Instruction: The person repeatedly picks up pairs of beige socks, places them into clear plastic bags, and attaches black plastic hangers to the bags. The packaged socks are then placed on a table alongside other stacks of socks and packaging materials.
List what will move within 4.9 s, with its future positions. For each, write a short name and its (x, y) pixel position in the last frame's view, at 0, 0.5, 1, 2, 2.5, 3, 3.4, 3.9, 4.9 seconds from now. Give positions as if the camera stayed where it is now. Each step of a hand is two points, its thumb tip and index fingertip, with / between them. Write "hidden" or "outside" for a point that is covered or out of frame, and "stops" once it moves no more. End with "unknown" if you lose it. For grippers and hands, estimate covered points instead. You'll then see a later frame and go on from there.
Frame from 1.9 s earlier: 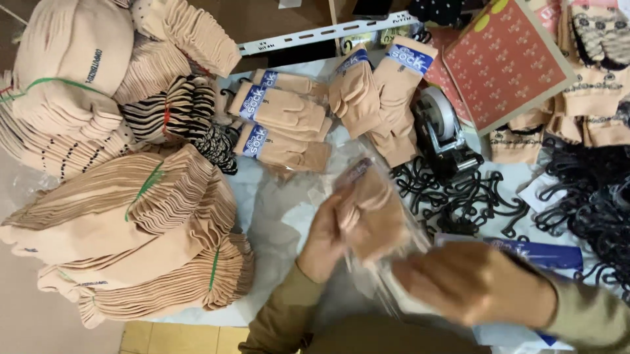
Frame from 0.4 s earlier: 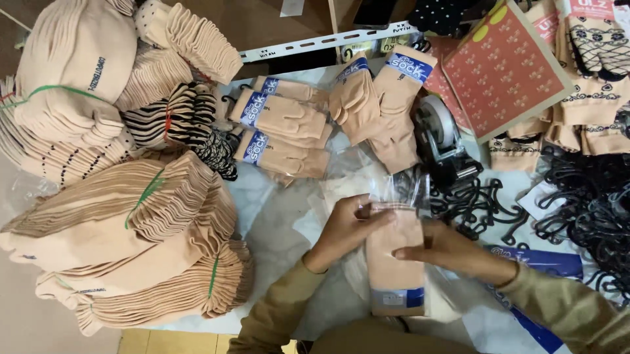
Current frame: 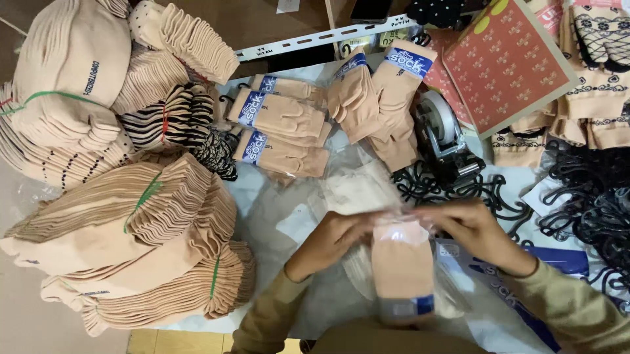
beige sock pair with blue label: (404, 270) (398, 276) (387, 259) (385, 257) (395, 228) (295, 173) (270, 153) stops
beige sock pair with blue label: (399, 84) (399, 84) (399, 84) (399, 84) (399, 84) (399, 84) (397, 77) (474, 59) (458, 232)
clear plastic bag: (404, 264) (398, 273) (387, 257) (384, 254) (393, 226) (294, 173) (271, 156) stops
clear plastic bag: hidden hidden hidden hidden hidden (386, 243) (386, 243) (386, 243) (355, 198)
left hand: (368, 226)/(388, 211) (373, 242)/(365, 239) (352, 229)/(350, 227) (348, 230)/(347, 230) (350, 216)/(345, 213) (274, 223)/(254, 213) (373, 254)/(329, 217) (346, 267)/(342, 249) (339, 168)/(332, 169)
right hand: (426, 220)/(411, 212) (465, 164)/(462, 165) (475, 155)/(475, 145) (481, 182)/(488, 162) (486, 214)/(495, 178) (429, 147)/(461, 104) (401, 66)/(406, 66) (485, 73)/(522, 25) (483, 234)/(500, 193)

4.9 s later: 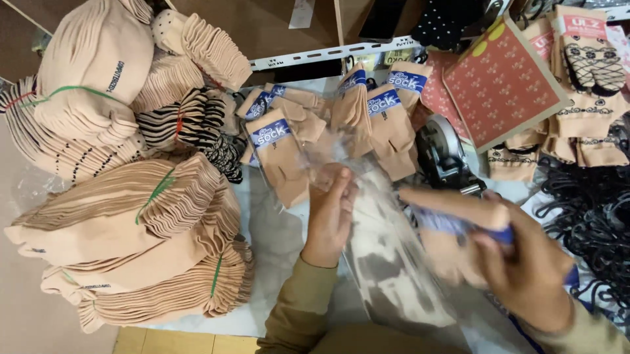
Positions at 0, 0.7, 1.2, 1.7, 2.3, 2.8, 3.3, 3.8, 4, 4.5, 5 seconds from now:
beige sock pair with blue label: (458, 234) (410, 247) (415, 265) (388, 237) (424, 248) (430, 220) (399, 273) (398, 278) (397, 276) (404, 236) (287, 195)
clear plastic bag: (359, 202) (376, 194) (403, 237) (390, 237) (422, 250) (427, 218) (399, 268) (398, 276) (397, 274) (400, 232) (287, 197)
left hand: (346, 171)/(340, 172) (382, 205)/(387, 180) (383, 216)/(413, 218) (395, 214)/(407, 185) (418, 263)/(422, 235) (341, 223)/(367, 179) (373, 222)/(386, 217) (379, 252)/(359, 238) (377, 246)/(374, 246) (377, 229)/(389, 206) (349, 242)/(317, 220)
right hand: (481, 238)/(496, 200) (409, 263)/(396, 253) (436, 262)/(453, 278) (483, 234)/(482, 194) (468, 182)/(503, 204) (434, 240)/(446, 230) (421, 215)/(406, 221) (479, 178)/(464, 173) (476, 189)/(470, 197) (448, 239)/(438, 215) (355, 80)/(370, 77)

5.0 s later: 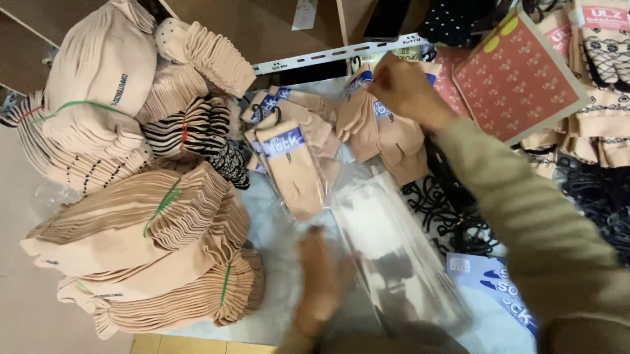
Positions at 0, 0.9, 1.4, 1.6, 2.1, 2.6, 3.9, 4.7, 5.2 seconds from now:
beige sock pair with blue label: (358, 108) (407, 141) (469, 228) (449, 239) (428, 252) (426, 279) (470, 202) (416, 279) (410, 287)
clear plastic bag: (394, 251) (374, 242) (370, 214) (370, 206) (386, 201) (414, 251) (461, 217) (416, 274) (410, 285)
left hand: (359, 250)/(326, 227) (324, 246)/(341, 240) (358, 178)/(348, 175) (346, 169)/(337, 164) (426, 209)/(415, 182) (393, 236)/(410, 221) (430, 288)/(434, 281) (387, 219)/(405, 216) (387, 254)/(369, 242)
right hand: (363, 84)/(378, 80) (406, 120)/(404, 95) (489, 217)/(515, 176) (464, 234)/(496, 194) (425, 265)/(417, 244) (450, 263)/(458, 285) (575, 105)/(574, 45) (437, 218)/(426, 223) (500, 186)/(488, 176)

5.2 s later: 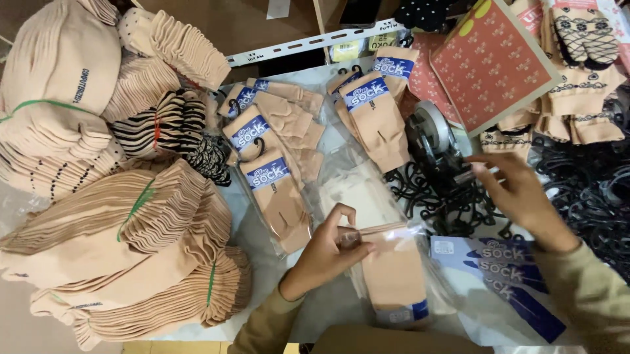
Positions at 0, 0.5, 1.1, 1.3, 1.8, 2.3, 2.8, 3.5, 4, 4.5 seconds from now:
beige sock pair with blue label: (394, 275) (388, 244) (284, 152) (297, 159) (327, 177) stops
beige sock pair with blue label: (376, 116) (376, 116) (376, 116) (370, 110) (396, 74) (463, 161) (427, 249) (424, 233) (390, 219) (382, 224)
clear plastic bag: (394, 273) (386, 241) (281, 153) (294, 160) (325, 178) stops
clear plastic bag: hidden hidden (364, 248) (364, 248) (364, 248) (351, 271) (287, 254) (390, 189) (371, 200) (377, 235)
left hand: (371, 244)/(353, 233) (345, 212)/(350, 194) (284, 214)/(240, 181) (379, 274)/(339, 236) (331, 258)/(307, 237) (319, 274)/(300, 278) (303, 203)/(287, 193) (360, 175)/(381, 161) (385, 211)/(384, 194) (350, 178)/(364, 161)
right hand: (477, 170)/(465, 161) (484, 192)/(478, 188) (403, 126)/(424, 112) (372, 91)/(393, 82) (394, 71)/(400, 34) (466, 145)/(469, 125) (446, 228)/(425, 213) (439, 208)/(445, 164) (414, 242)/(428, 265) (416, 291)/(400, 285)

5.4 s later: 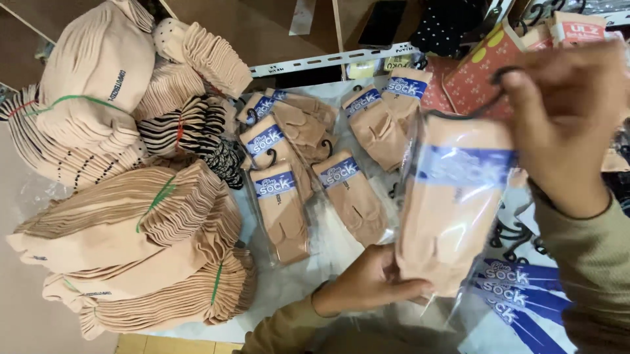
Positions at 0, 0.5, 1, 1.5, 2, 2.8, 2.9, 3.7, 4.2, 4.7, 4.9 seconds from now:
beige sock pair with blue label: (282, 211) (282, 211) (282, 211) (282, 211) (282, 211) (288, 215) (293, 213) (294, 96) stops
beige sock pair with blue label: (351, 197) (351, 197) (351, 197) (351, 197) (351, 197) (350, 207) (352, 209) (289, 135) stops
beige sock pair with blue label: (455, 202) (402, 271) (414, 297) (409, 293) (406, 245) (294, 130) (294, 130) hidden hidden hidden hidden
beige sock pair with blue label: (375, 127) (375, 127) (375, 127) (375, 127) (375, 127) (375, 127) (375, 127) (372, 130) (374, 81) (427, 221) (463, 238)
clear plastic bag: (282, 213) (282, 213) (282, 213) (282, 213) (282, 213) (288, 217) (293, 215) (294, 96) stops
clear plastic bag: (352, 199) (352, 199) (352, 199) (352, 199) (352, 199) (349, 209) (352, 211) (290, 137) stops
clear plastic bag: (451, 214) (400, 256) (414, 292) (409, 290) (404, 242) (296, 131) (296, 131) hidden hidden hidden hidden
clear plastic bag: hidden hidden hidden hidden hidden (390, 282) (390, 282) (390, 282) (373, 251) (331, 223) (355, 222)
left hand: (427, 289)/(433, 266) (383, 226)/(387, 214) (380, 266)/(397, 256) (387, 262)/(382, 255) (381, 233)/(383, 213) (297, 227)/(266, 207) (300, 220)/(273, 196) (381, 268)/(337, 236) (350, 253)/(349, 261) (312, 193)/(283, 162) (326, 172)/(323, 169)
right hand: (520, 77)/(533, 97) (406, 260)/(408, 253) (450, 252)/(429, 249) (472, 197)/(469, 198) (453, 242)/(450, 219) (354, 206)/(368, 187) (356, 206)/(370, 195) (363, 104)/(371, 82) (377, 63)/(389, 56) (437, 198)/(423, 189) (473, 227)/(486, 208)

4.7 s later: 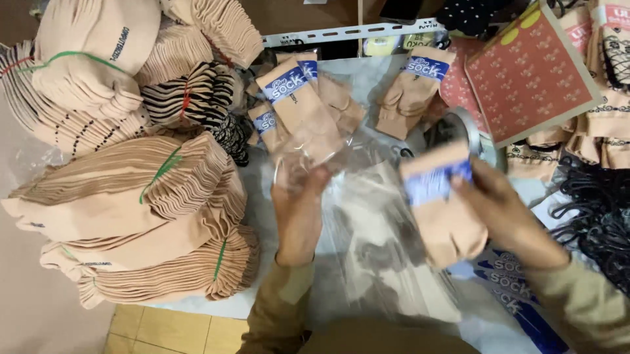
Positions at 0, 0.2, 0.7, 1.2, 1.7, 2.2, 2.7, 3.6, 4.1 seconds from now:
beige sock pair with blue label: (443, 205) (480, 224) (433, 235) (407, 234) (409, 228) (415, 252) (490, 203) (412, 264) (406, 258)
clear plastic bag: (345, 202) (367, 202) (408, 183) (392, 193) (412, 226) (416, 254) (485, 208) (412, 260) (405, 254)
left hand: (326, 168)/(296, 134) (340, 148)/(337, 145) (385, 176)/(409, 162) (408, 216)/(410, 209) (398, 198)/(427, 196) (428, 242)/(434, 213) (430, 277)/(429, 259) (385, 212)/(403, 207) (382, 223)/(366, 214)
right hand: (455, 181)/(439, 172) (493, 213)/(508, 194) (443, 220)/(469, 173) (426, 265)/(423, 266) (450, 281)/(438, 275) (469, 209)/(473, 188) (627, 81)/(621, 78) (445, 205)/(430, 205) (494, 184)/(489, 172)

